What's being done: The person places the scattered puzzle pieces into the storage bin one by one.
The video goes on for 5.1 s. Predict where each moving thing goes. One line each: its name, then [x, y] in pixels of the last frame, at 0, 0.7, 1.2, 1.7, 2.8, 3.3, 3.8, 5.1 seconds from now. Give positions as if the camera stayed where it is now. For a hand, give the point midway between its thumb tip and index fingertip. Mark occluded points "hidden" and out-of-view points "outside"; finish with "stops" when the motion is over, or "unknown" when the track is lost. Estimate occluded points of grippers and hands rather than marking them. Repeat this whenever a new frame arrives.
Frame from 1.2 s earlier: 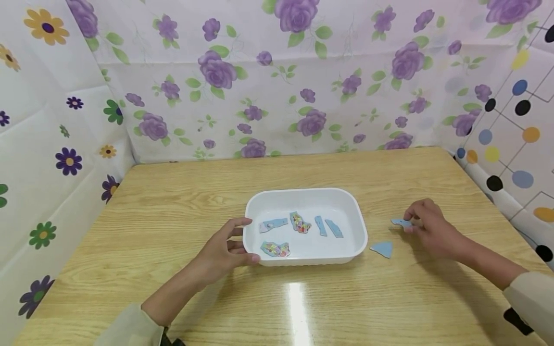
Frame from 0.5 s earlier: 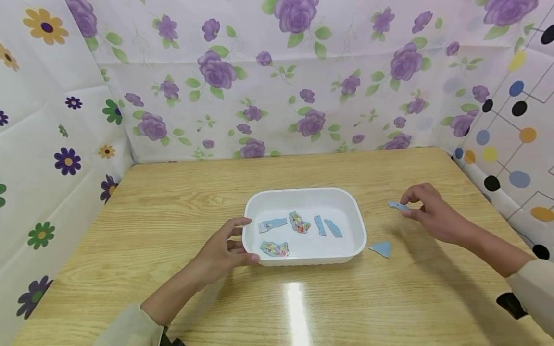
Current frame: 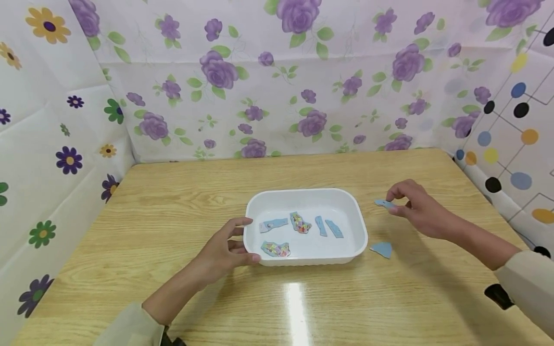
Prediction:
elongated blue puzzle piece: [385, 204] [362, 204] [337, 221] [311, 237] [305, 251] stops
right hand: [383, 204] [360, 205] [336, 220] [311, 236] [327, 228] [339, 222] [359, 216] [376, 246]

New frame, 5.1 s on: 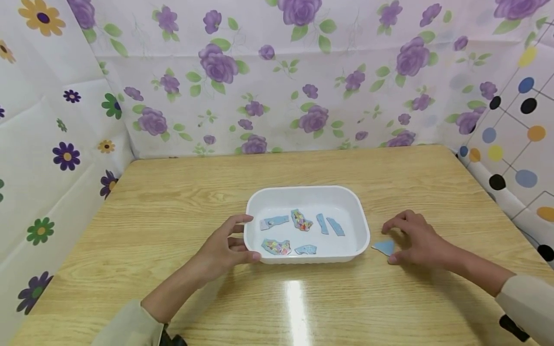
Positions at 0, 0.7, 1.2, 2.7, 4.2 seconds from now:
triangular blue puzzle piece: [385, 247] [385, 249] [384, 250] [387, 220] [335, 238]
right hand: [378, 244] [378, 249] [377, 250] [381, 219] [332, 232]

